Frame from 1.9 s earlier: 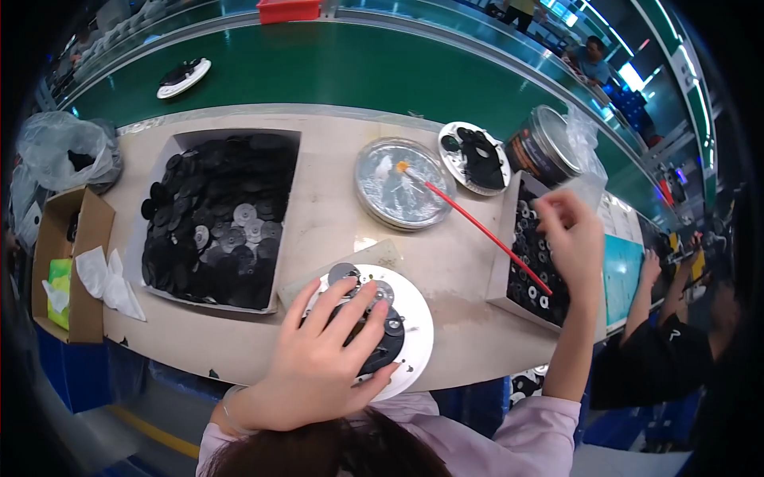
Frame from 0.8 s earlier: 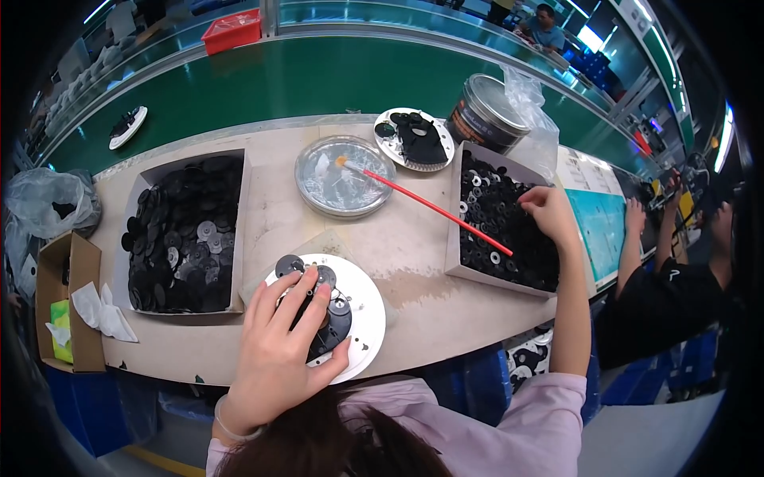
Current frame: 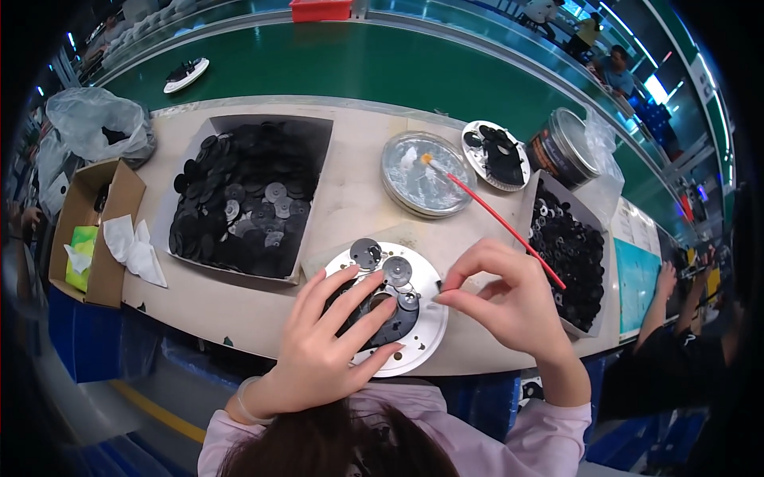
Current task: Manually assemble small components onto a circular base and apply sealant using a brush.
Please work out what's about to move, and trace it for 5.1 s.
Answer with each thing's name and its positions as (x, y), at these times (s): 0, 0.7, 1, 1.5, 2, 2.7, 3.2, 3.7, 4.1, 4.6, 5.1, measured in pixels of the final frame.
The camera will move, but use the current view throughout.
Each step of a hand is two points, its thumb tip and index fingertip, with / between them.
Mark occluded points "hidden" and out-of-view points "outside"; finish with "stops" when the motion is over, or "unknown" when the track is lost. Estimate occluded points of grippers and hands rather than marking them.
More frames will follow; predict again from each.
red-handled brush: (499, 218) (499, 218) (499, 218) (499, 218) (499, 218) (499, 218) (499, 218) (493, 216) (520, 138) (524, 116) (531, 120)
small black gear: (439, 286) (421, 292) (414, 297) (411, 296) hidden hidden hidden hidden hidden hidden hidden
left hand: (391, 345)/(388, 306) (387, 346)/(397, 307) (388, 346)/(401, 312) (392, 340)/(414, 307) (395, 336)/(408, 305) (396, 339)/(409, 309) (400, 341)/(405, 309) (400, 343)/(411, 300) stops
right hand: (454, 288)/(454, 278) (427, 281)/(425, 285) (413, 290)/(425, 293) (570, 219)/(574, 218) (551, 240)/(557, 237) (421, 275)/(423, 278) (422, 271)/(442, 270) (540, 265)/(546, 244) (572, 153)/(571, 141) (537, 98)/(535, 91) (489, 128)/(488, 132)

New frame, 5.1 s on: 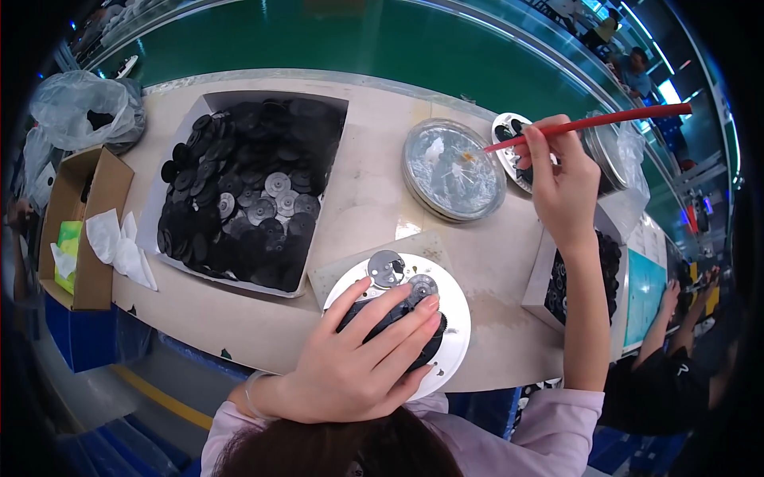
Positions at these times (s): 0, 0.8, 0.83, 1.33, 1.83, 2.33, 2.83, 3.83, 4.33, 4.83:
white circular base with black mechanism: (396, 327) (397, 326) (396, 327) (397, 329) (397, 331) (394, 330) (394, 330) (289, 280) (323, 64) (370, 30)
red-handled brush: (573, 125) (593, 249) (596, 269) (568, 292) (584, 347) (571, 359) (604, 281) (556, 233) stops
left hand: (417, 364)/(432, 325) (416, 365)/(426, 327) (415, 366)/(426, 329) (418, 369)/(417, 330) (413, 372)/(419, 335) (407, 371)/(417, 333) (412, 369)/(413, 335) (291, 294)/(292, 179) (273, 28)/(285, 20) (369, 20)/outside
right hand: (532, 131)/(530, 133) (639, 217)/(620, 215) (646, 246)/(627, 242) (601, 281)/(584, 281) (614, 339)/(596, 332) (597, 364)/(580, 343) (635, 277)/(626, 258) (588, 393)/(587, 393) (514, 388)/(516, 389) (657, 330)/(667, 320)

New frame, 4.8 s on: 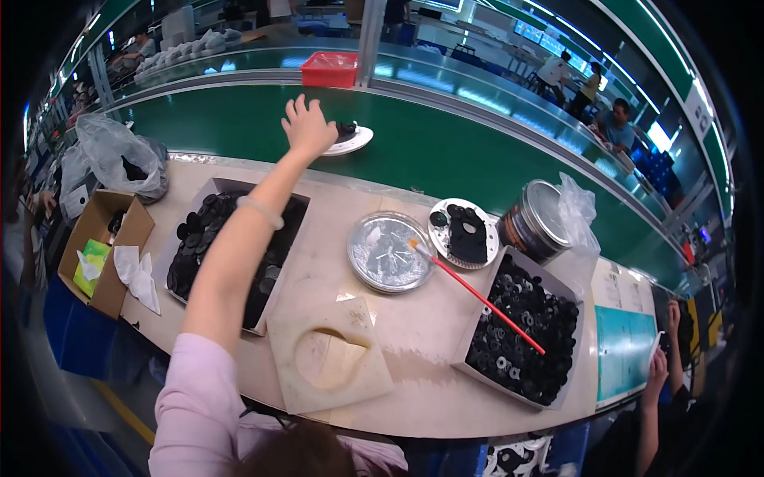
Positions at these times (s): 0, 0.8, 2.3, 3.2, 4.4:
white circular base with black mechanism: (339, 140) (231, 159) stops
flat dark gear disc: hidden hidden (276, 240) (326, 321) (323, 327)
left hand: (343, 129)/(328, 110) (322, 374)/(325, 331) (328, 391)/(329, 338) (319, 391)/(330, 336) (323, 392)/(328, 343)
right hand: (665, 384)/(677, 370) (364, 354)/(374, 325) (284, 241)/(295, 237) (340, 326)/(351, 337) (343, 336)/(347, 348)

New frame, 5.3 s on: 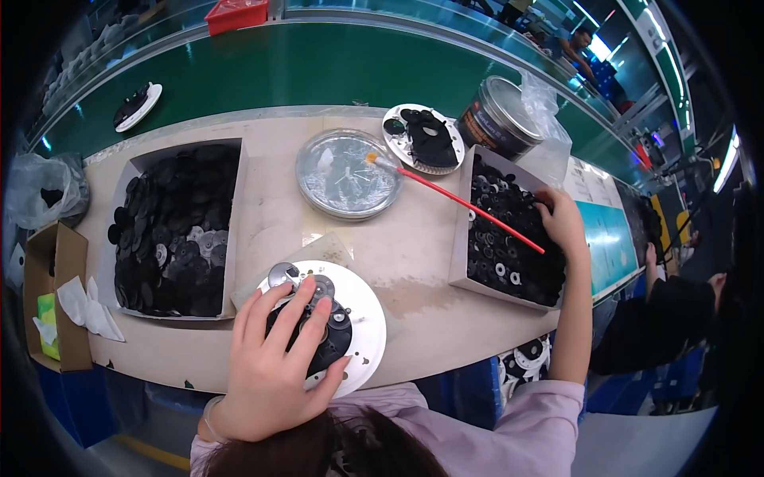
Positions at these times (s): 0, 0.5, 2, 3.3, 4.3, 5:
left hand: (329, 364)/(324, 309) (333, 360)/(322, 307) (340, 366)/(321, 320) (338, 364)/(336, 327) stops
right hand: (543, 206)/(540, 191) (534, 201)/(529, 190) (360, 293)/(363, 302) (503, 201)/(512, 197) (509, 200)/(513, 193) (352, 282)/(355, 287)

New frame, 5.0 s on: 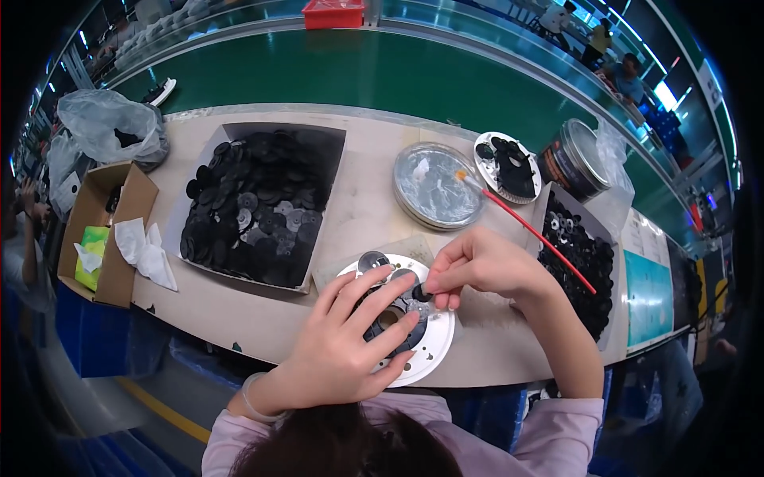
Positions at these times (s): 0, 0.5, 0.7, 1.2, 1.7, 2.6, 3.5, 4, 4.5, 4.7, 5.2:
red-handled brush: (532, 231) (532, 231) (532, 231) (528, 226) (538, 144) (536, 126) (553, 290) (541, 300) (547, 295) (543, 299) (568, 224)
right hand: (430, 282)/(430, 288) (419, 293)/(432, 294) (441, 271)/(454, 266) (569, 273)/(577, 250) (556, 134)/(552, 119) (505, 130)/(500, 136) (566, 295)/(539, 288) (549, 308)/(526, 299) (566, 313)/(540, 307) (561, 318)/(538, 314) (570, 224)/(553, 212)

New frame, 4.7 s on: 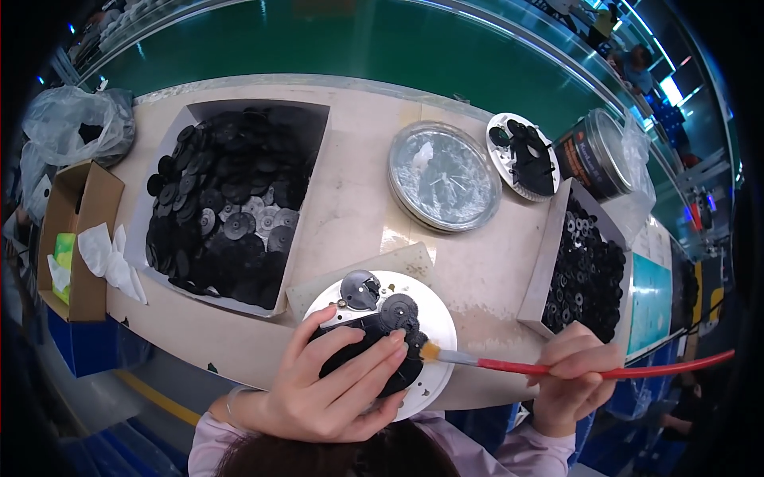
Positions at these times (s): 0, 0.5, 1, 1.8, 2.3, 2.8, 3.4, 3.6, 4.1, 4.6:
white circular base with black mechanism: (381, 346) (386, 348) (397, 350) (323, 39) (280, 31) stops
white circular base with black mechanism: hidden hidden hidden (537, 376) (665, 391) (390, 321) (390, 342) (392, 347) (400, 344) (390, 350)
red-handled brush: (583, 373) (618, 264) (559, 244) (541, 239) stops
flat dark gear disc: hidden hidden hidden hidden hidden hidden hidden hidden (293, 119) (312, 127)
left hand: (392, 390)/(397, 354) (393, 390)/(401, 353) (385, 380)/(372, 300) (310, 29)/(298, 12) outside (398, 354)/(411, 262) (419, 367)/(423, 292) (417, 373)/(423, 295) (422, 372)/(429, 295) (417, 385)/(420, 332)
right hand: (592, 382)/(562, 362) (611, 253)/(592, 233) (636, 278)/(619, 269) (535, 391)/(529, 396) (646, 420)/(654, 416) (431, 333)/(450, 280) (497, 280)/(498, 256) (452, 236)/(451, 211) (292, 130)/(294, 119) (328, 120)/(336, 120)

